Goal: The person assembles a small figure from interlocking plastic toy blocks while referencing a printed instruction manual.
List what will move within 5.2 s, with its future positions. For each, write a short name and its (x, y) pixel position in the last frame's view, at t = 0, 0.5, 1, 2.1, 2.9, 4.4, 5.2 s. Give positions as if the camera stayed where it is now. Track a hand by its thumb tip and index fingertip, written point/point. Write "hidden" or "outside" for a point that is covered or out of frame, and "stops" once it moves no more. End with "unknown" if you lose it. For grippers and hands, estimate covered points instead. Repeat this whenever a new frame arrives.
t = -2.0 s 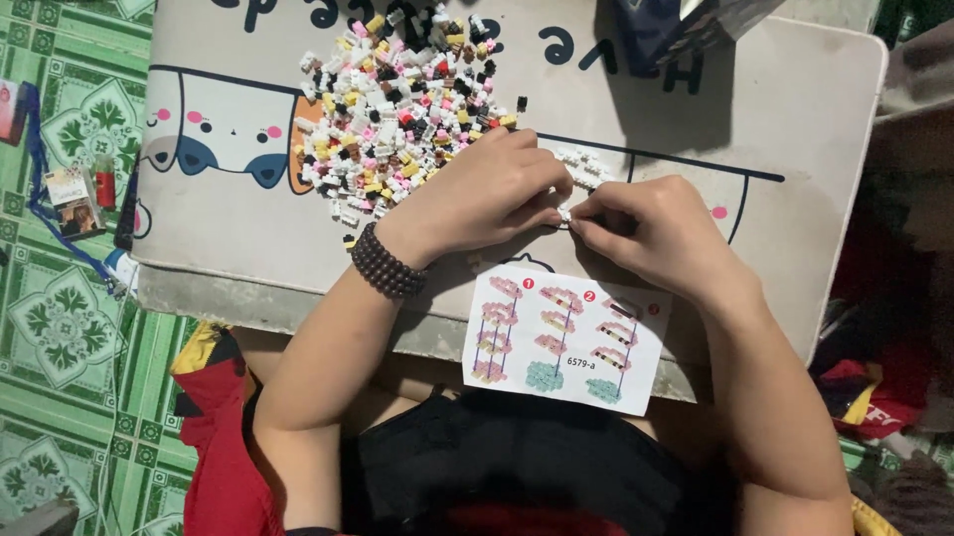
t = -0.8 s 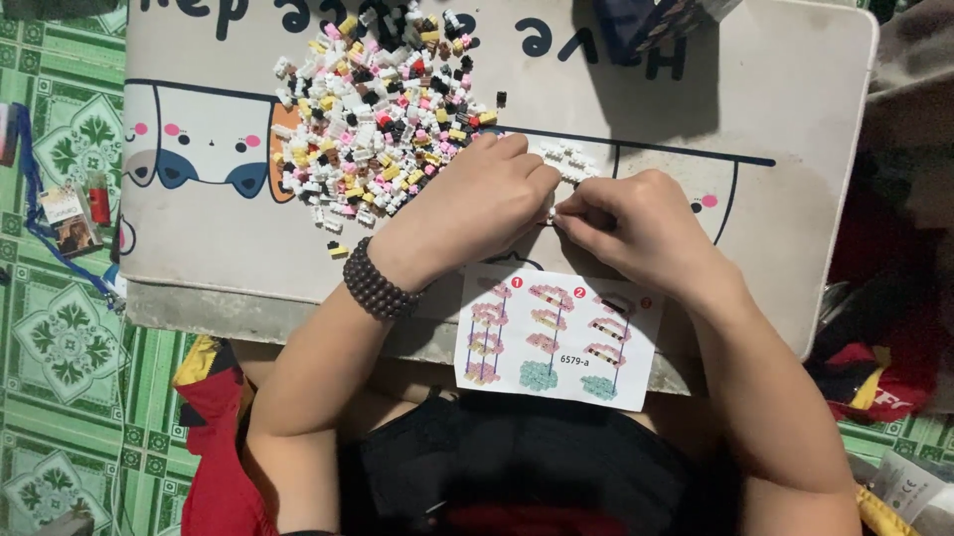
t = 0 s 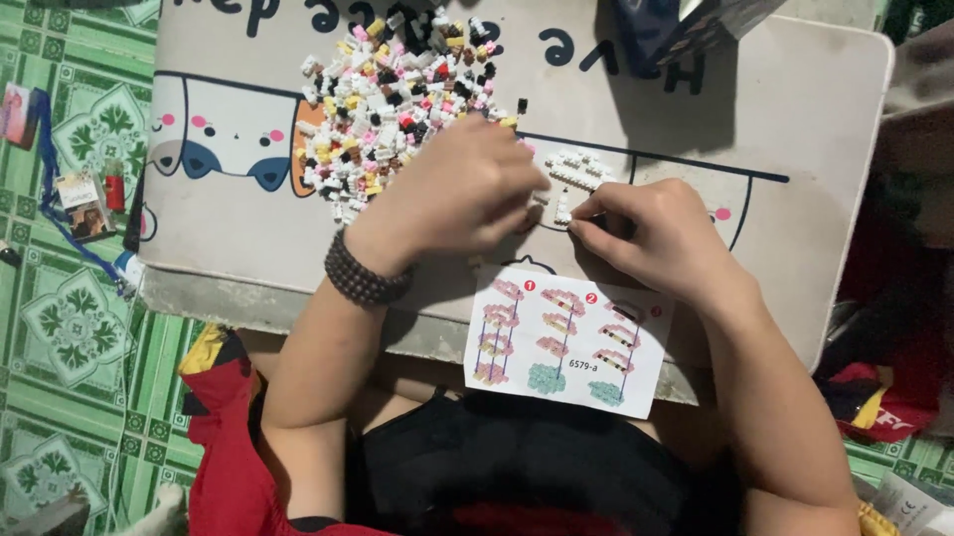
small white block assembly: (563, 210) (569, 208) (583, 205) (580, 202) (581, 202) (568, 203) (566, 208)
left hand: (533, 212)/(530, 209) (550, 219)/(548, 212) (564, 204)/(565, 204) (568, 205)/(563, 200) (565, 208)/(562, 200) (552, 199)/(549, 199) (454, 137)/(467, 137)

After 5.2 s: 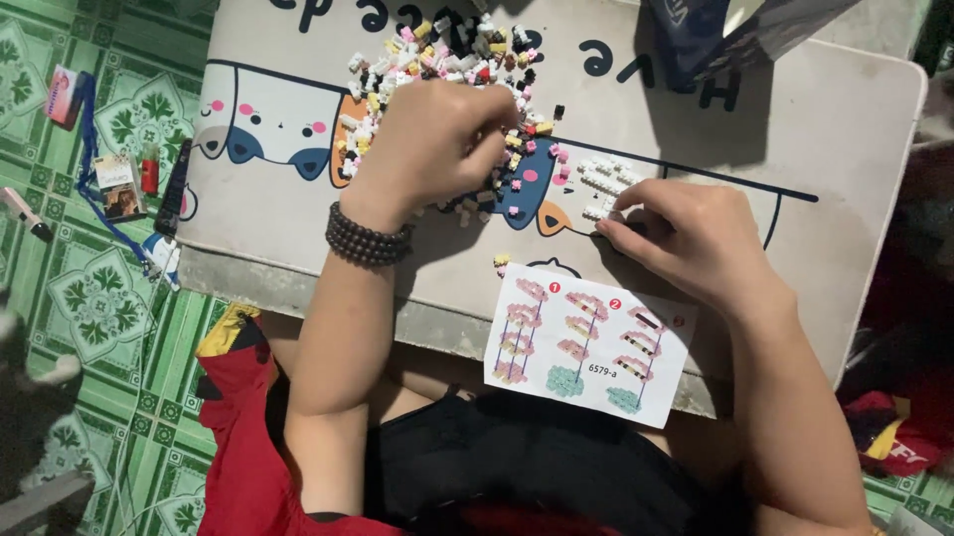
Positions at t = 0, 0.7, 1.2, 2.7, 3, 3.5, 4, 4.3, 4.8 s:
small white block assembly: (598, 211) (595, 210) (591, 203) (590, 216) (593, 228) stops
left hand: (494, 135)/(507, 136) (534, 176)/(540, 170) (576, 202)/(569, 195) (585, 211)/(575, 201) (595, 213)/(584, 203) (596, 215)/(588, 206) (594, 218)/(584, 206) stops
right hand: (611, 224)/(615, 207) (614, 226)/(600, 208) (609, 221)/(601, 206) (598, 236)/(603, 224) (614, 216)/(612, 206) (614, 214)/(615, 204) (608, 216)/(606, 203) stops

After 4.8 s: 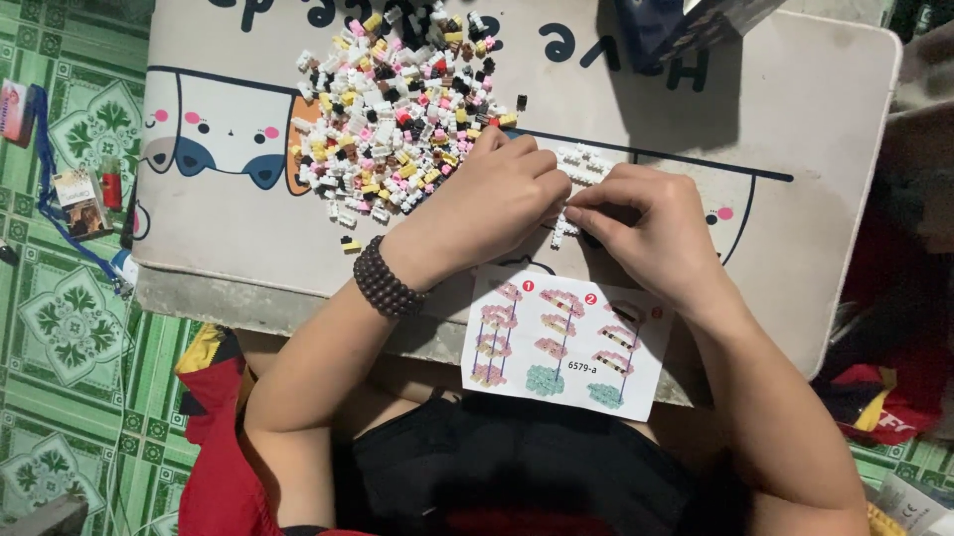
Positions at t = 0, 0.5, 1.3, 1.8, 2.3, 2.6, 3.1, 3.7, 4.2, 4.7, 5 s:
left hand: (563, 206)/(549, 205) (548, 215)/(553, 215) (479, 149)/(486, 153) (466, 136)/(486, 141) (475, 136)/(491, 143) (468, 134)/(485, 147) (479, 138)/(487, 146) (481, 184)/(484, 189) (445, 189)/(443, 171) (456, 131)/(440, 122) (466, 125)/(452, 124)
right hand: (577, 213)/(571, 199) (573, 208)/(571, 200) (567, 226)/(562, 210) (559, 231)/(549, 213) (554, 233)/(545, 222) (567, 239)/(553, 218) (592, 225)/(579, 214) (566, 235)/(559, 219) (558, 242)/(555, 218) (560, 230)/(557, 220) (572, 224)/(565, 211)

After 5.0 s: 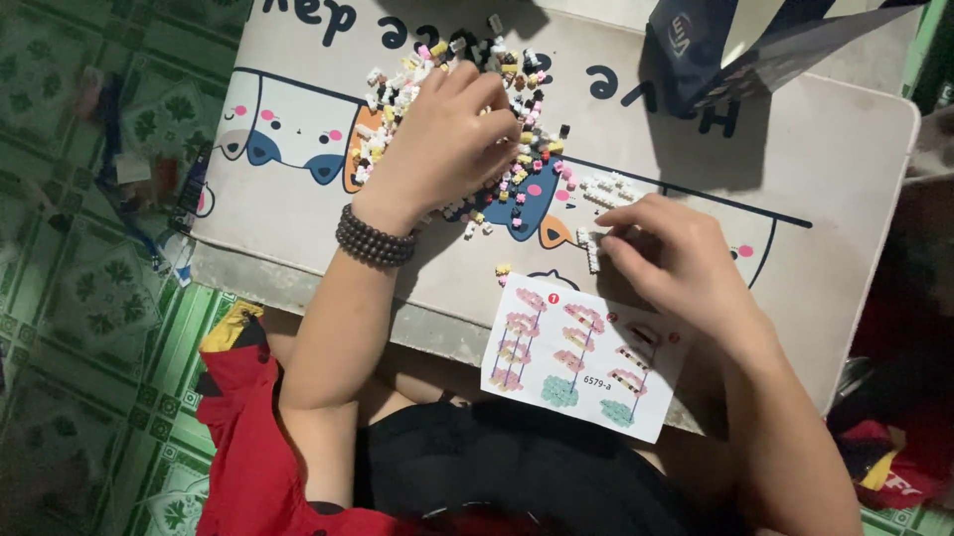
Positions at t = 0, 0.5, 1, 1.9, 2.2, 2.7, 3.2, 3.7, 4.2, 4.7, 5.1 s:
left hand: (515, 143)/(504, 141) (560, 215)/(554, 211) (578, 238)/(566, 229) (563, 244)/(552, 223) (561, 246)/(555, 227) (559, 246)/(554, 224) (561, 247)/(551, 223) (560, 243)/(549, 223) (553, 244)/(543, 222) (566, 233)/(554, 220) (568, 232)/(559, 213)
right hand: (605, 241)/(599, 229) (597, 253)/(596, 238) (600, 250)/(594, 226) (604, 261)/(594, 226) (606, 260)/(596, 232) (604, 266)/(602, 237) (598, 265)/(598, 253) (603, 259)/(596, 249) (606, 256)/(596, 246) (593, 264)/(592, 249) (599, 258)/(592, 233)

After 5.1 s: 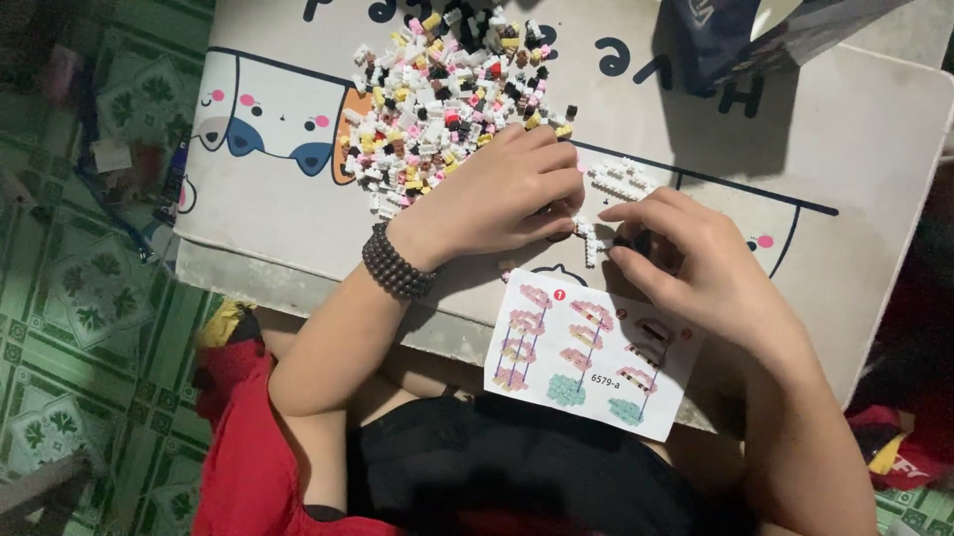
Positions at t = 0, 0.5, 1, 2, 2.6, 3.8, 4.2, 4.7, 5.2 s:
left hand: (573, 224)/(565, 205) (576, 218)/(567, 203) (576, 219)/(566, 209) (579, 226)/(571, 201) (578, 224)/(568, 202) (513, 153)/(512, 144) (489, 152)/(487, 144) (494, 140)/(490, 136) (540, 174)/(528, 163)
right hand: (609, 254)/(600, 227) (594, 255)/(590, 234) (593, 255)/(592, 234) (601, 249)/(596, 234) (597, 253)/(599, 235) (590, 244)/(593, 224) (591, 237)/(593, 227) (593, 234)/(597, 230) (608, 226)/(604, 215)

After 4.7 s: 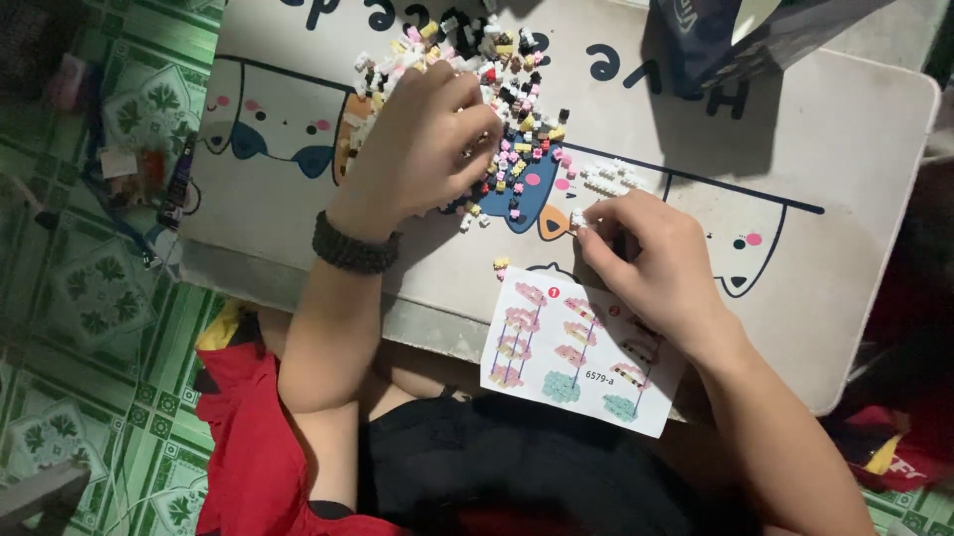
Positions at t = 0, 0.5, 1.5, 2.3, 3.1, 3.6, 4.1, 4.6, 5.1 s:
left hand: (490, 141)/(485, 138) (533, 174)/(522, 163) (576, 224)/(559, 203) (571, 217)/(558, 203) (571, 219)/(559, 205) (572, 220)/(559, 209) (569, 221)/(559, 208) (570, 219)/(562, 206) (570, 221)/(568, 211)

